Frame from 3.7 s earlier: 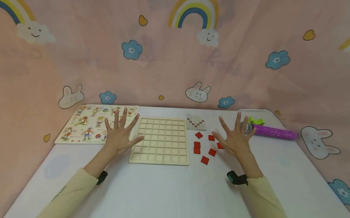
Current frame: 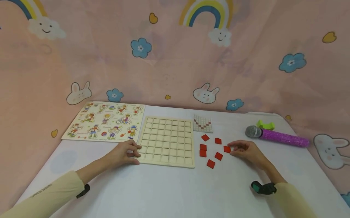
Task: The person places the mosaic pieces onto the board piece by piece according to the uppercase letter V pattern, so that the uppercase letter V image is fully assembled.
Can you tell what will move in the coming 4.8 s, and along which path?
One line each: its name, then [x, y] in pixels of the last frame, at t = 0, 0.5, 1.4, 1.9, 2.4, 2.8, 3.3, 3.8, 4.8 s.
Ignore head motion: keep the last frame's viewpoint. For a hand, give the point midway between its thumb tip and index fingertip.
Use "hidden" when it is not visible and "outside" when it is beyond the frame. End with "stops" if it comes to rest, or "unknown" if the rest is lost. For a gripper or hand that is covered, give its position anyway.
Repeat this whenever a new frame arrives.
red square mosaic tile: [227, 149] [228, 148] [219, 149] [210, 150] [201, 148] [193, 148] [184, 148] [178, 148] [167, 151]
right hand: [234, 148] [235, 147] [227, 147] [218, 148] [208, 146] [201, 146] [192, 146] [185, 147] [175, 150]

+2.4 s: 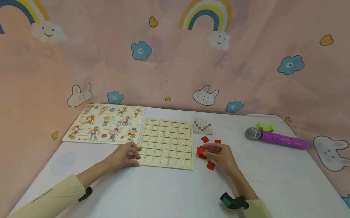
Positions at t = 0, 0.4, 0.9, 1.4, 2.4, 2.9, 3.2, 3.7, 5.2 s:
red square mosaic tile: [201, 150] [193, 150] [184, 150] [178, 150] [167, 153] stops
right hand: [208, 148] [200, 148] [192, 147] [185, 149] [174, 152] [173, 152] [174, 151] [174, 151] [211, 145]

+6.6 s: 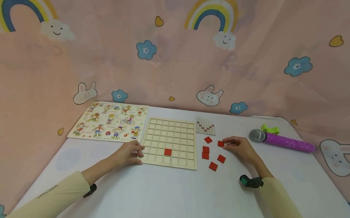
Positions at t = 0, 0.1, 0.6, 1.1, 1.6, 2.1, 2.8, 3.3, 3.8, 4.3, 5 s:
red square mosaic tile: [221, 144] [221, 143] [222, 146] [219, 146] [211, 148] [201, 150] [188, 148] [182, 147] [176, 145] [171, 145] [166, 145]
right hand: [228, 143] [228, 143] [229, 144] [228, 144] [219, 147] [209, 148] [196, 146] [189, 145] [183, 143] [179, 143] [174, 143]

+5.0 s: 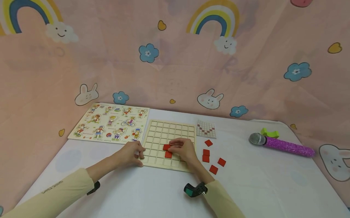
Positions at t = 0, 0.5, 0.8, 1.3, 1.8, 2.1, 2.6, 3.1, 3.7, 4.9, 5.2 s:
right hand: [174, 146] [171, 145] [171, 145] [171, 145] [183, 144] [194, 145] [216, 144] [222, 143] [216, 142] [217, 144] [218, 144]

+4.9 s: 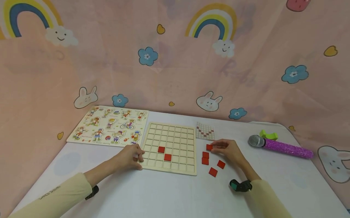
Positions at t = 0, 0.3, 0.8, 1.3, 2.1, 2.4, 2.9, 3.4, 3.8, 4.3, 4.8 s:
red square mosaic tile: [209, 148] [210, 147] [211, 147] [210, 147] [201, 146] [196, 145] [188, 144] [179, 143] [172, 142] [163, 142] [158, 142]
right hand: [216, 146] [217, 146] [217, 145] [217, 146] [208, 144] [203, 144] [195, 142] [186, 142] [179, 141] [170, 140] [165, 141]

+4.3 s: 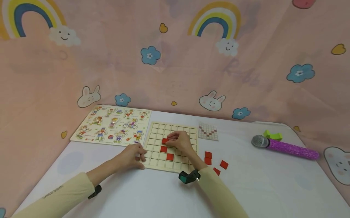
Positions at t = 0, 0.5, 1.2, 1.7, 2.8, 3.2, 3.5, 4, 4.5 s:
red square mosaic tile: [165, 141] [160, 142] stops
red square mosaic tile: [224, 165] [224, 165] [224, 165] [224, 165] [224, 165] [224, 165] [224, 165] [225, 164] [230, 157]
right hand: [172, 140] [167, 141] [166, 140] [175, 139] [226, 148] [230, 160] [231, 163] [233, 163] [237, 157]

